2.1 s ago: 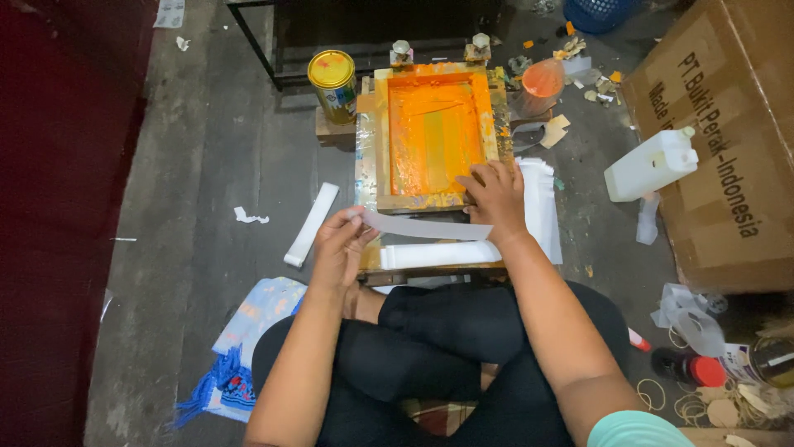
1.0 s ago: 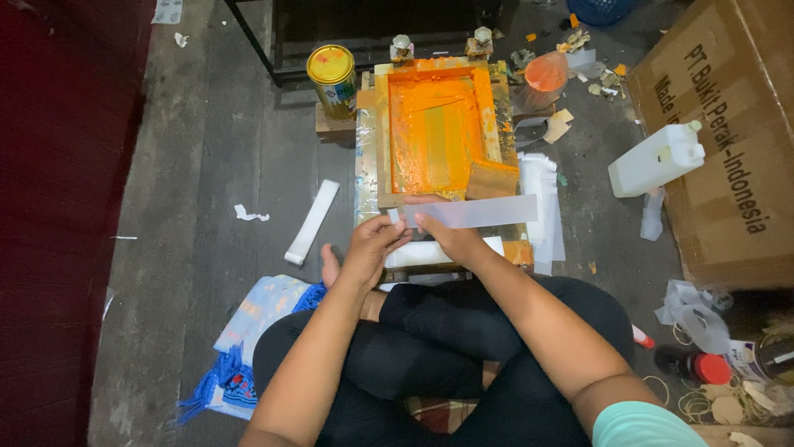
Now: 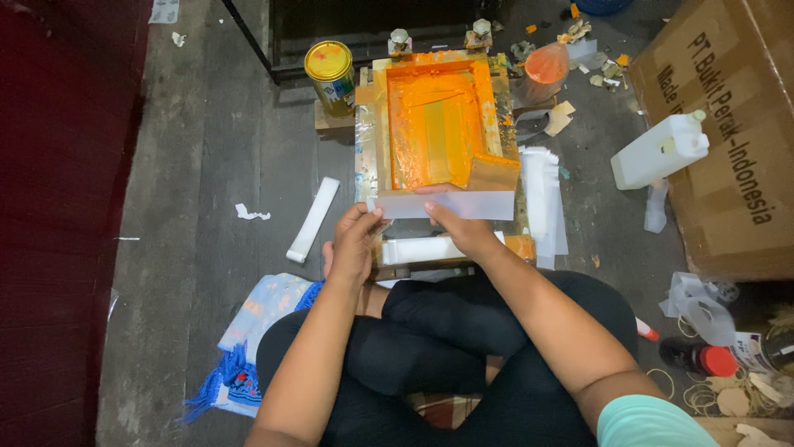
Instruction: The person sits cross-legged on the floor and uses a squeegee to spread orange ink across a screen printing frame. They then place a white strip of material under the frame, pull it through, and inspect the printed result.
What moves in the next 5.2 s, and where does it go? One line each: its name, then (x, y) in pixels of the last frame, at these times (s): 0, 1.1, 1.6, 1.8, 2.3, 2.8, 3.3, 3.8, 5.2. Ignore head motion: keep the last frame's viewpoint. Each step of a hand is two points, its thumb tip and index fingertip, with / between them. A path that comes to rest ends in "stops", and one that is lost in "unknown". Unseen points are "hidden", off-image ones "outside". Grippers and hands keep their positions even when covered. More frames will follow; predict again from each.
translucent white strip: (442, 205) (405, 194) (401, 196) (390, 202) (363, 222) (369, 223) (384, 214) (405, 204) (419, 188)
left hand: (381, 209)/(381, 212) (345, 201)/(347, 201) (352, 202)/(366, 185) (371, 208)/(385, 185) (396, 215)/(408, 190) (390, 211)/(408, 197) (377, 206)/(395, 193) (371, 204)/(389, 190) (363, 200)/(362, 196)
right hand: (426, 204)/(419, 192) (456, 192)/(449, 179) (453, 193)/(444, 181) (444, 198)/(434, 187) (414, 224)/(405, 212) (420, 217)/(414, 213) (438, 203)/(433, 200) (457, 187)/(454, 184) (476, 175)/(479, 166)

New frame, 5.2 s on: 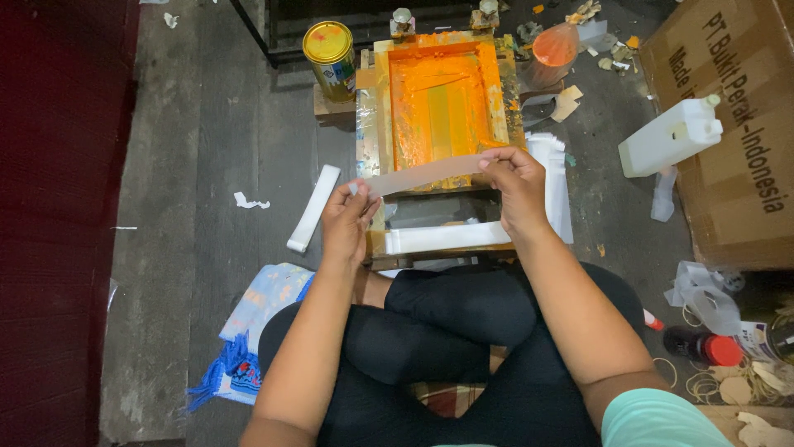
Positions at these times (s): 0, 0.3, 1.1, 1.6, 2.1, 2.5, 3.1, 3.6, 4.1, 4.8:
translucent white strip: (422, 175) (424, 171) (423, 172) (429, 171) (433, 171) (455, 185) (466, 199) (466, 200) (455, 196) (420, 192)
left hand: (363, 188)/(363, 183) (361, 189)/(357, 179) (363, 196)/(355, 190) (356, 197)/(359, 178) (368, 194)/(361, 177) (388, 204)/(385, 182) (408, 214)/(408, 193) (408, 212)/(405, 192) (398, 204)/(387, 188) (359, 191)/(345, 190)
right hand: (481, 162)/(484, 152) (484, 160)/(484, 151) (495, 157)/(487, 157) (476, 162)/(497, 143) (475, 170)/(473, 148) (443, 193)/(434, 168) (426, 203)/(417, 191) (426, 204)/(419, 187) (432, 200)/(424, 183) (441, 192)/(435, 176)

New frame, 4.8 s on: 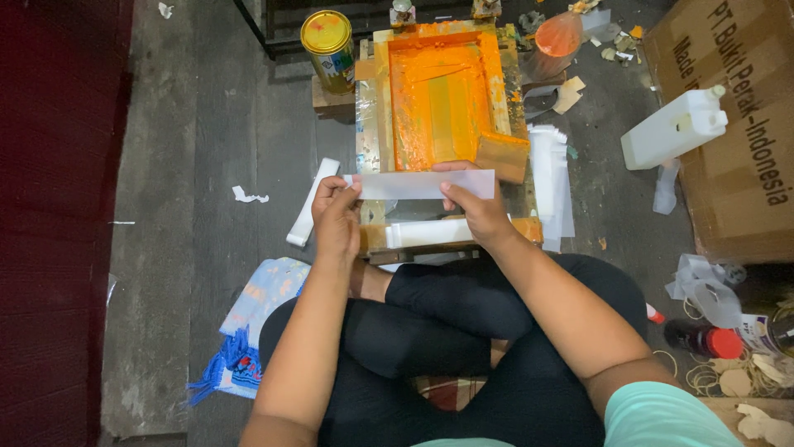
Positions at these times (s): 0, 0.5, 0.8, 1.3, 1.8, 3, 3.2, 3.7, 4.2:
translucent white strip: (421, 185) (401, 181) (397, 182) (391, 183) (362, 208) (384, 198) (390, 195) (405, 188) (419, 178)
left hand: (359, 184)/(345, 183) (341, 182)/(325, 188) (337, 180)/(321, 185) (338, 177)/(340, 157) (396, 197)/(408, 171) (390, 189)/(401, 173) (388, 188)/(399, 172) (385, 187)/(396, 170) (378, 185)/(384, 165)
right hand: (442, 185)/(436, 169) (452, 177)/(447, 161) (456, 174)/(446, 160) (456, 177)/(445, 164) (429, 197)/(416, 183) (448, 178)/(441, 170) (454, 173)/(448, 165) (469, 162)/(462, 156) (483, 152)/(474, 148)

